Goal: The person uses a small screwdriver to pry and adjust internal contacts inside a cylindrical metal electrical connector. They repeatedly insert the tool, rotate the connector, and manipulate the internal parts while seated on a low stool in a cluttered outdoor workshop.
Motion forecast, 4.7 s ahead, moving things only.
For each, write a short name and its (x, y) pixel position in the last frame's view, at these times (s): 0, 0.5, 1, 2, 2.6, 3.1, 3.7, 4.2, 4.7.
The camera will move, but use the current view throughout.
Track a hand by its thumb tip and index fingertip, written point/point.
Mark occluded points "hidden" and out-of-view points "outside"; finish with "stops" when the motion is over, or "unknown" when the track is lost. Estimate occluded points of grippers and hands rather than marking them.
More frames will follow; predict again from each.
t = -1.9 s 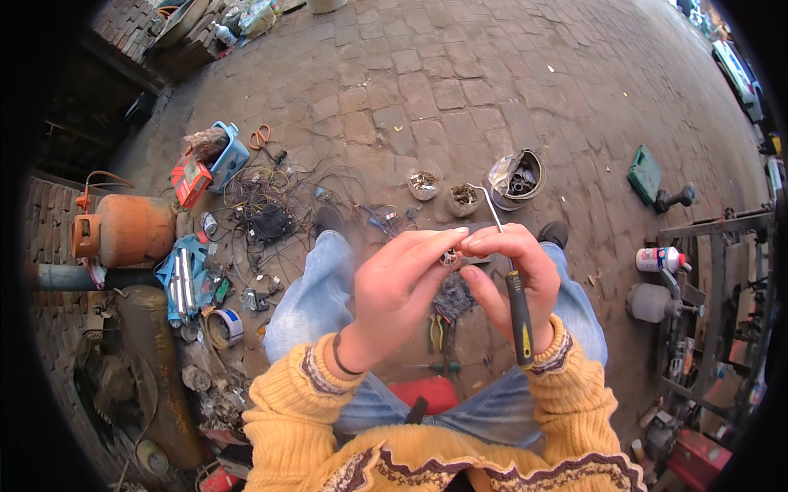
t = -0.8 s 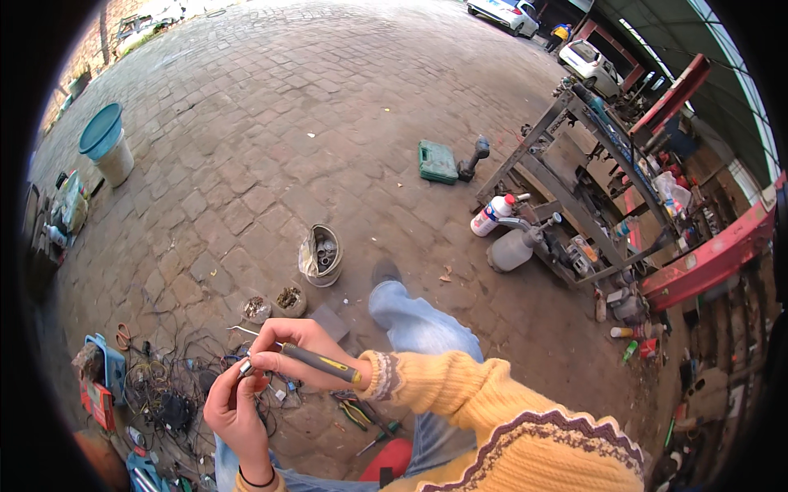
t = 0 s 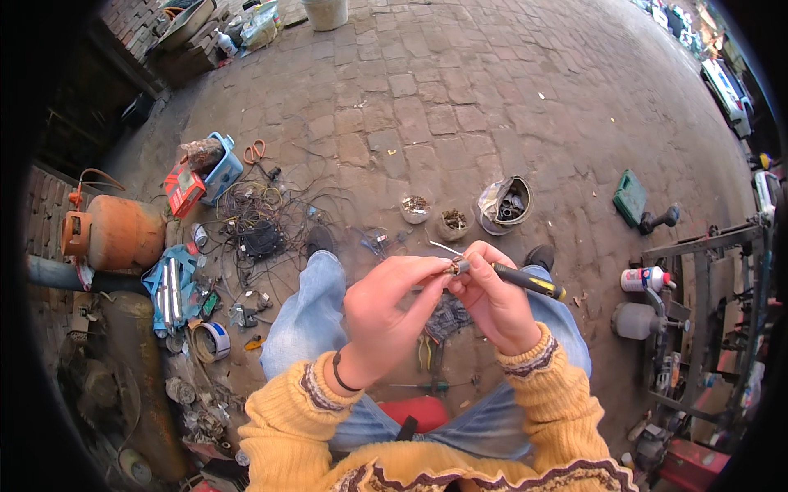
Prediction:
bent-tip screwdriver with black and yellow handle: (499, 271) (505, 271) (503, 271) (517, 259) (495, 278) (482, 278) (468, 280) (469, 277) (524, 296)
small cylindrical metal connector: (459, 267) (460, 263) (456, 262) (477, 228) (447, 272) (431, 267) (413, 250) (421, 249) (420, 250)
left hand: (439, 278)/(442, 259) (439, 275)/(436, 261) (437, 275)/(435, 264) (461, 332)/(463, 323) (445, 286)/(441, 258) (434, 282)/(428, 247) (411, 253)/(413, 234) (416, 249)/(419, 234) (419, 260)/(420, 239)
right hand: (475, 257)/(467, 267) (472, 257)/(467, 261) (469, 261)/(468, 263) (486, 236)/(491, 238) (457, 268)/(456, 265) (445, 268)/(440, 260) (439, 255)/(442, 245) (446, 252)/(453, 249) (507, 269)/(475, 226)

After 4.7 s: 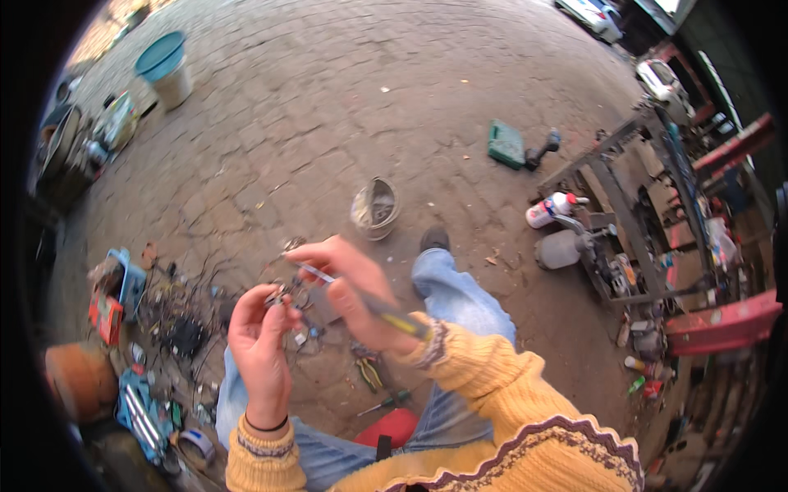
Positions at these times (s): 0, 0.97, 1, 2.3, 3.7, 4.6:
bent-tip screwdriver with black and yellow handle: (368, 301) (378, 297) (378, 296) (370, 306) (373, 290) (381, 321)
small cylindrical metal connector: (276, 296) (295, 310) (295, 310) (289, 323) stops
left hand: (278, 306)/(273, 287) (295, 321)/(288, 295) (296, 322)/(288, 294) (290, 341)/(284, 312) (307, 336)/(283, 310) (303, 330)/(286, 311)
right hand: (329, 288)/(300, 258) (340, 310)/(333, 309) (339, 310)/(332, 309) (343, 319)/(337, 328) (368, 265)/(351, 310) (336, 333)/(332, 338)

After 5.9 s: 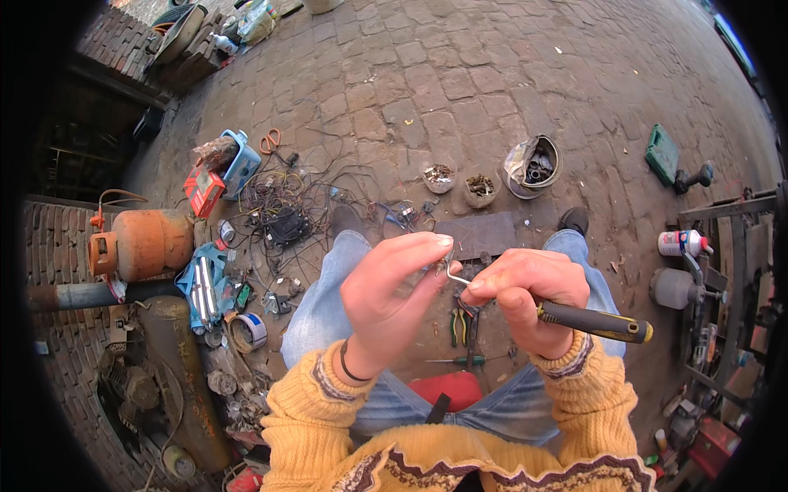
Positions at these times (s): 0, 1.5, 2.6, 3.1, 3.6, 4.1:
bent-tip screwdriver with black and yellow handle: (544, 310) (540, 318) (569, 297) (557, 293) (557, 296) (540, 315)
left hand: (443, 268)/(441, 245) (443, 269)/(437, 245) (443, 268)/(443, 231) (445, 284)/(449, 245) (446, 283)/(448, 244) (438, 278)/(441, 241)
right hand: (482, 301)/(481, 295) (485, 312)/(477, 302) (547, 271)/(506, 297) (537, 271)/(495, 294) (525, 270)/(493, 292) (487, 297)/(474, 296)

